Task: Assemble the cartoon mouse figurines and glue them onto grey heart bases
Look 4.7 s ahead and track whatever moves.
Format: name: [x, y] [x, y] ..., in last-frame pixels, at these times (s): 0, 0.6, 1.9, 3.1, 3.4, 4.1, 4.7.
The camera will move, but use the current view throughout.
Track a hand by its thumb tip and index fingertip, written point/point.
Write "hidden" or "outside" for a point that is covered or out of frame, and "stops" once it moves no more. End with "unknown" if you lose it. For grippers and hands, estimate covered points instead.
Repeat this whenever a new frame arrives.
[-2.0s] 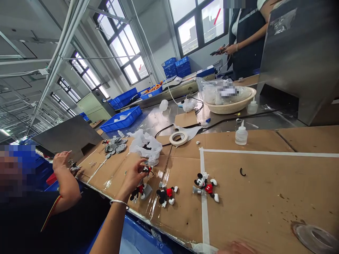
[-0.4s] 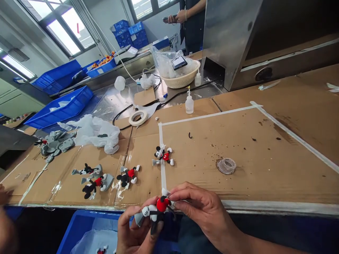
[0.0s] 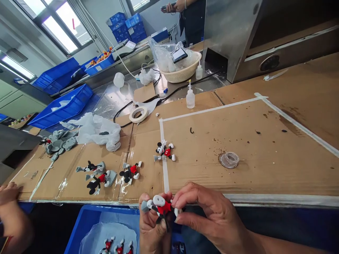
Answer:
cartoon mouse figurine: [162, 207] [157, 200] [163, 209] [173, 211] [173, 213] [99, 168] [107, 159]
left hand: [165, 219]/[148, 197] [163, 208]/[140, 194] [160, 209]/[146, 193] [165, 210]/[158, 192] [164, 215]/[158, 192] [98, 170]/[85, 160] [107, 161]/[103, 154]
right hand: [176, 217]/[177, 212] [180, 185]/[172, 191] [179, 198]/[174, 186] [183, 205]/[176, 196] [182, 206]/[178, 204] [181, 201]/[181, 205] [183, 194]/[172, 193]

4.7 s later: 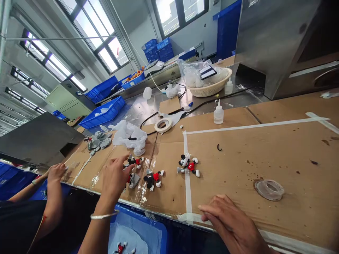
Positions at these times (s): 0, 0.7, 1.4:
left hand: [135, 164]/[132, 157] [156, 183]/[151, 176] [157, 182]/[152, 173]

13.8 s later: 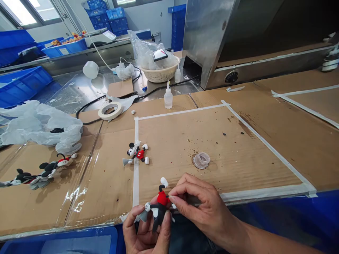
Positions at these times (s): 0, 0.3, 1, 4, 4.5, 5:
small curved black tail piece: hidden hidden [162, 188] [168, 190] stops
right hand: [173, 195]/[170, 202] [173, 196]/[169, 203] [174, 197]/[171, 204] [180, 198]/[176, 207] stops

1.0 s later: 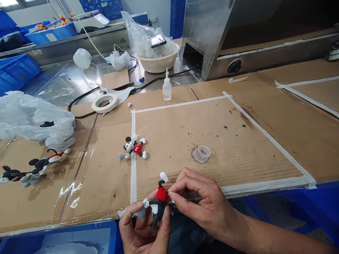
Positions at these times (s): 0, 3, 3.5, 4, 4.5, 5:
small curved black tail piece: [160, 183] [167, 185] stops
left hand: [171, 204]/[141, 205] [179, 208]/[148, 205] [176, 209]/[149, 205] [177, 212]/[149, 205] [177, 210]/[150, 205] [181, 209]/[151, 204]
right hand: [173, 192]/[170, 199] [179, 193]/[175, 202] stops

